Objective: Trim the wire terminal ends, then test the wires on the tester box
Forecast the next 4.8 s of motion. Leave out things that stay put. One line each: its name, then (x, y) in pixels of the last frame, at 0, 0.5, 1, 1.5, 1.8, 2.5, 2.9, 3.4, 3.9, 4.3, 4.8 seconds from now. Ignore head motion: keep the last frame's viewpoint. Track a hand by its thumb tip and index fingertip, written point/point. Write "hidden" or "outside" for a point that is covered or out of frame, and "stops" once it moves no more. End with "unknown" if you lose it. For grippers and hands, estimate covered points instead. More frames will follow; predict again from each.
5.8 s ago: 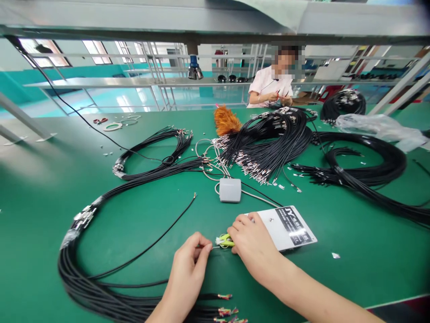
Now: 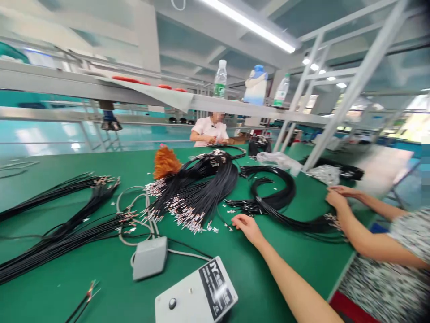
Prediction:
grey tester box with green button: (196, 296) (196, 307) (197, 314) outside stops
right hand: (234, 216)/(234, 222) (227, 270)/(219, 252) (227, 278)/(222, 263) (242, 296)/(237, 286) outside outside outside outside outside outside outside

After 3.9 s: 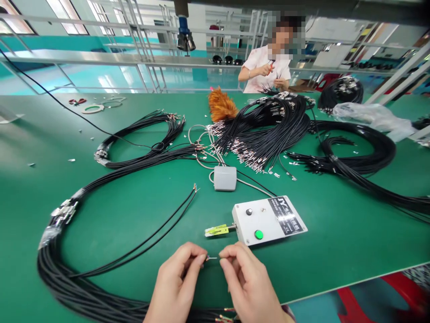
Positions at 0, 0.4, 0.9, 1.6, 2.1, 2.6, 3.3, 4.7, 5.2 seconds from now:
black cable with stripped wire ends: (191, 262) (191, 268) (186, 258) (186, 241) (189, 240) (189, 239) (156, 223) (148, 243) (148, 243)
left hand: (204, 256)/(207, 266) (206, 261)/(206, 276) (200, 248)/(200, 262) (200, 232)/(200, 241) (202, 230)/(203, 239) (202, 230)/(202, 240) (151, 170)/(148, 160) (211, 270)/(215, 284) (207, 267)/(215, 252)
right hand: (224, 262)/(219, 262) (206, 265)/(216, 273) (217, 243)/(220, 247) (223, 228)/(226, 236) (222, 234)/(222, 231) (270, 262)/(265, 264) (259, 274)/(254, 274) (225, 257)/(224, 266) (214, 260)/(215, 271)

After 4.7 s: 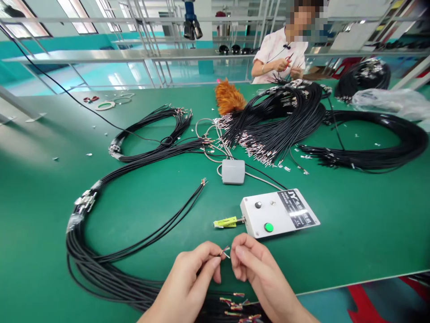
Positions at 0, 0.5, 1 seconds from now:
left hand: (220, 259)/(224, 272) (217, 256)/(224, 242) (224, 248)/(222, 256)
right hand: (234, 247)/(234, 256) (223, 250)/(225, 260) (222, 254)/(227, 267)

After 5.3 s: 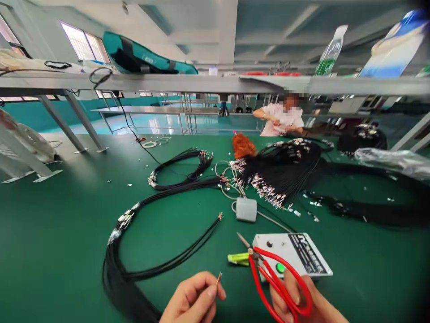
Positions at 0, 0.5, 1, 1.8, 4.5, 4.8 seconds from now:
black cable with stripped wire ends: hidden (211, 287) (207, 283) (203, 285) (230, 274) (229, 289)
red-handled scissors: hidden hidden (252, 306) (236, 289) hidden hidden

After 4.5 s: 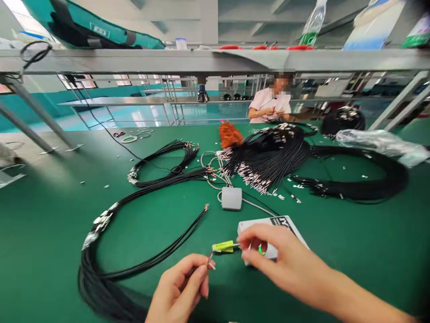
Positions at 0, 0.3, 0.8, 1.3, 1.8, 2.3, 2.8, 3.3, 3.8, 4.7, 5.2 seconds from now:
black cable with stripped wire ends: (206, 266) (205, 282) (203, 289) (201, 282) (197, 253) (198, 253) (200, 252) (199, 251) (184, 230) (163, 243) (163, 243)
black cable with stripped wire ends: hidden hidden hidden hidden hidden hidden hidden hidden hidden (210, 320) (203, 293)
left hand: (210, 266)/(210, 272) (208, 280)/(210, 264) (216, 283)/(215, 290) (211, 277)/(214, 291) (208, 248)/(208, 258) (211, 247)/(211, 257) (211, 245)/(211, 255) (210, 246)/(210, 255) (194, 216)/(195, 217) (195, 310)/(204, 309) (214, 293)/(215, 302)
right hand: (245, 251)/(238, 246) (213, 283)/(213, 282) (220, 290)/(220, 299) (219, 280)/(224, 289) (231, 248)/(229, 248) (232, 247)/(231, 253) (228, 250)/(229, 249) (274, 273)/(268, 277) (272, 287)/(265, 287) (270, 290)/(261, 286) (238, 291)/(230, 289)

